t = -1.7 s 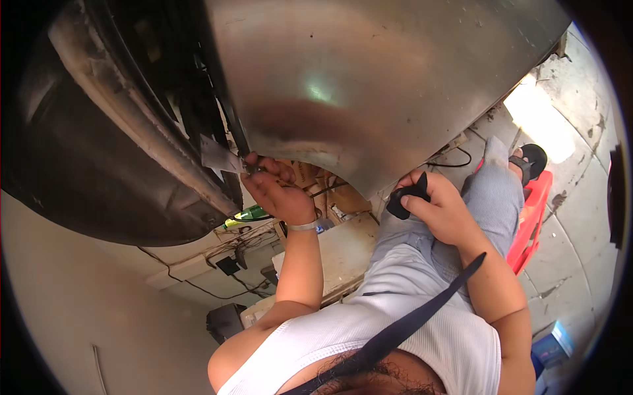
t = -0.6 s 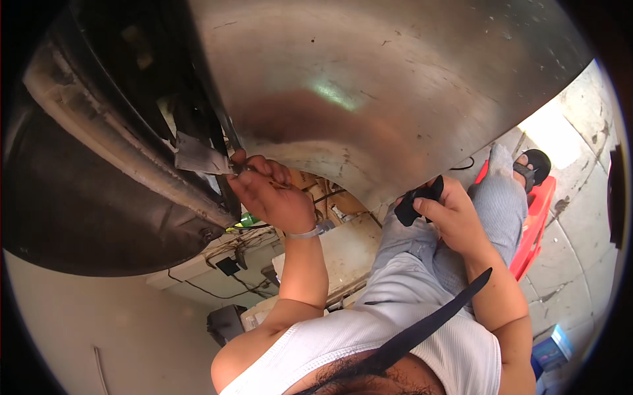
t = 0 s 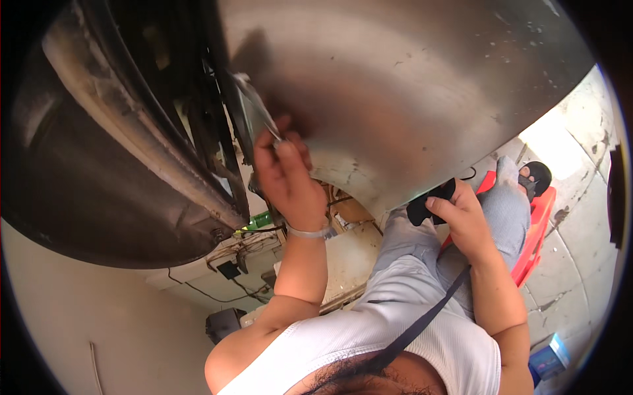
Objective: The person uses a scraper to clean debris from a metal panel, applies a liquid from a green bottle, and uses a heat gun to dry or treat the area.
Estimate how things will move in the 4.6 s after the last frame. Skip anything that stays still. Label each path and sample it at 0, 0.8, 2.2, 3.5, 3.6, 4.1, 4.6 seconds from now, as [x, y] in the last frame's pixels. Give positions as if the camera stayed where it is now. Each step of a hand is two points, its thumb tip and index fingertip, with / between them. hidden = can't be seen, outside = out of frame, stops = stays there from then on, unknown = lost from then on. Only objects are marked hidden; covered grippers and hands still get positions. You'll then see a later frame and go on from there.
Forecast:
scraper with wooden handle: [269, 126] [318, 203] [339, 241] [257, 182] [257, 181] [253, 177] [265, 161]
black cloth: [427, 204] [431, 210] [436, 193] [445, 194] [447, 193] [448, 193] [451, 189]
left hand: [279, 144]/[277, 126] [332, 206]/[330, 190] [336, 209]/[339, 194] [234, 176]/[224, 149] [230, 173]/[221, 147] [220, 173]/[211, 148] [237, 154]/[233, 107]
right hand: [431, 204]/[418, 192] [435, 210]/[421, 202] [440, 182]/[429, 168] [455, 185]/[445, 171] [456, 181]/[446, 170] [459, 180]/[449, 168] [462, 177]/[449, 166]

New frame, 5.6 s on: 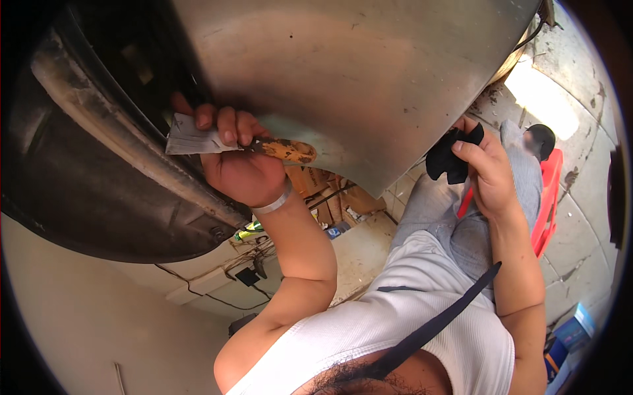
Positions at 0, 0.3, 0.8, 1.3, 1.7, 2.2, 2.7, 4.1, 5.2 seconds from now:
scraper with wooden handle: [237, 144] [241, 146] [235, 146] [234, 145] [233, 146] [252, 165] [347, 256] [419, 225] [438, 218]
black cloth: [450, 155] [451, 154] [451, 154] [451, 155] [451, 155] [451, 152] [457, 136] [393, 161] [395, 136]
left hand: [205, 135]/[182, 97] [206, 135]/[185, 107] [202, 139]/[178, 118] [196, 137]/[172, 117] [192, 137]/[169, 114] [202, 147]/[218, 124] [289, 216]/[312, 206] [399, 199]/[405, 195] [407, 200]/[411, 191]
right hand: [459, 142]/[446, 133] [461, 139]/[447, 130] [461, 140]/[448, 129] [461, 139]/[447, 132] [462, 139]/[446, 129] [462, 137]/[449, 127] [469, 119]/[458, 102] [377, 151]/[370, 132] [370, 125]/[363, 116]

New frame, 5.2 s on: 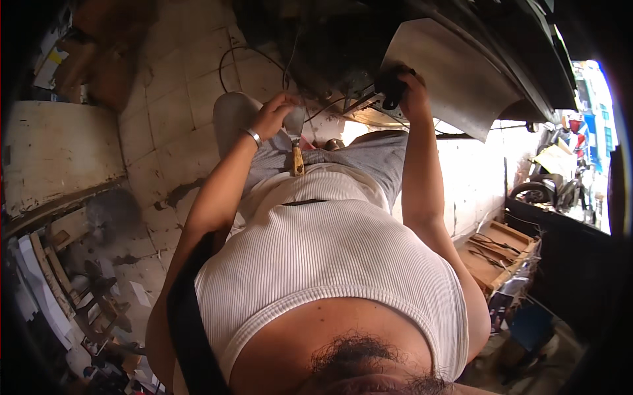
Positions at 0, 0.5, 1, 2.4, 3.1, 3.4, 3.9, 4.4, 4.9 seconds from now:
scraper with wooden handle: [296, 141] [293, 141] [292, 133] [339, 22] outside stops
left hand: [291, 106]/[296, 103] [291, 107]/[293, 104] [289, 95]/[290, 97] [317, 46]/[335, 17] unknown

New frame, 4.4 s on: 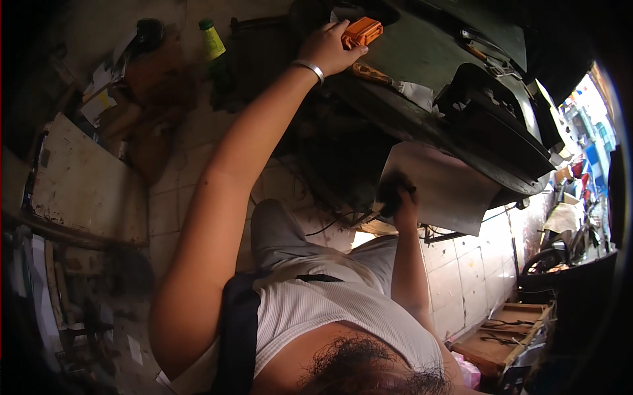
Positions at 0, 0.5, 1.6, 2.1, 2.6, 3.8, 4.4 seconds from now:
black cloth: [393, 194] [391, 197] [389, 192] [389, 195] [358, 229] [354, 222] [357, 223]
green bottle with yellow label: [215, 52] [215, 52] [215, 52] [215, 52] [215, 52] [327, 204] [325, 210]
left hand: [365, 49]/[346, 20] [301, 349]/[337, 307] unknown
right hand: [402, 188]/[401, 179] [402, 192]/[403, 182] [393, 192]/[396, 182] [396, 193]/[399, 185] [368, 219]/[366, 213] [363, 221]/[361, 207] [363, 223]/[364, 207]

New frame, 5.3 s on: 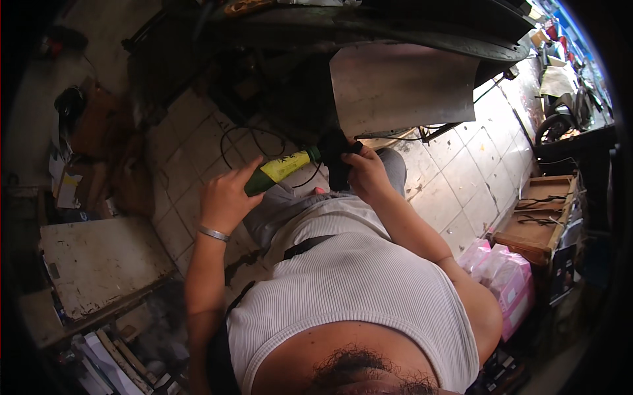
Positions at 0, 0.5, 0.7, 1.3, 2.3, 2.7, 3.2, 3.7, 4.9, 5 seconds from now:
black cloth: [336, 157] [371, 90] [376, 66] [424, 56] [485, 56] [390, 58] [368, 63] [347, 62] [348, 62] [408, 54]
green bottle with yellow label: [278, 171] [280, 163] [284, 169] [265, 174] [239, 203] [237, 208] [247, 207] [249, 209] [262, 205] [261, 203]
left hand: [259, 194]/[260, 158] [296, 190]/[282, 173] [301, 196]/[288, 181] [273, 195]/[262, 176] [253, 213]/[232, 197] [252, 215]/[232, 199] [266, 214]/[245, 199] [272, 212]/[247, 199] [282, 210]/[263, 205] [282, 208]/[263, 204]
right hand: [343, 156]/[337, 139] [378, 92]/[377, 79] [388, 63]/[385, 51] [434, 60]/[421, 36] [502, 79]/[479, 35] [467, 67]/[420, 30] [460, 67]/[407, 29] [435, 56]/[380, 29] [440, 58]/[378, 28] [493, 75]/[456, 27]

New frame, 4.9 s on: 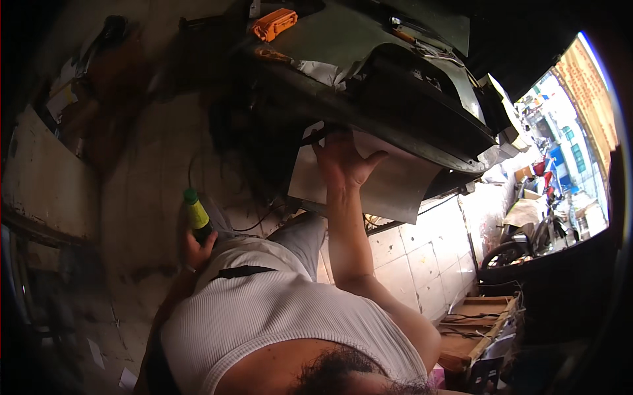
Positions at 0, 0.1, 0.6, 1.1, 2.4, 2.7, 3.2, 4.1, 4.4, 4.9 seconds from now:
black cloth: [321, 133] [377, 147] [325, 132] [333, 130] [327, 131] [386, 156] [431, 170] [322, 132] [324, 141] [313, 178]
green bottle with yellow label: [199, 218] [199, 216] [201, 213] [197, 214] [195, 213] [195, 216] [197, 215] [203, 217] [205, 214] [204, 190]
left hand: [213, 233]/[200, 221] [214, 232]/[201, 220] [216, 232]/[200, 219] [211, 232]/[195, 216] [211, 233]/[197, 220] [210, 232]/[195, 220] [211, 232]/[199, 219] [219, 233]/[208, 222] [219, 231]/[212, 219] [218, 211]/[212, 194]
right hand: [399, 156]/[358, 115] [446, 184]/[428, 135] [408, 158]/[367, 117] [390, 155]/[349, 114] [388, 161]/[347, 117] [436, 186]/[419, 138] [466, 204]/[458, 154] [392, 157]/[353, 114] [367, 161]/[341, 141] [344, 145]/[345, 133]

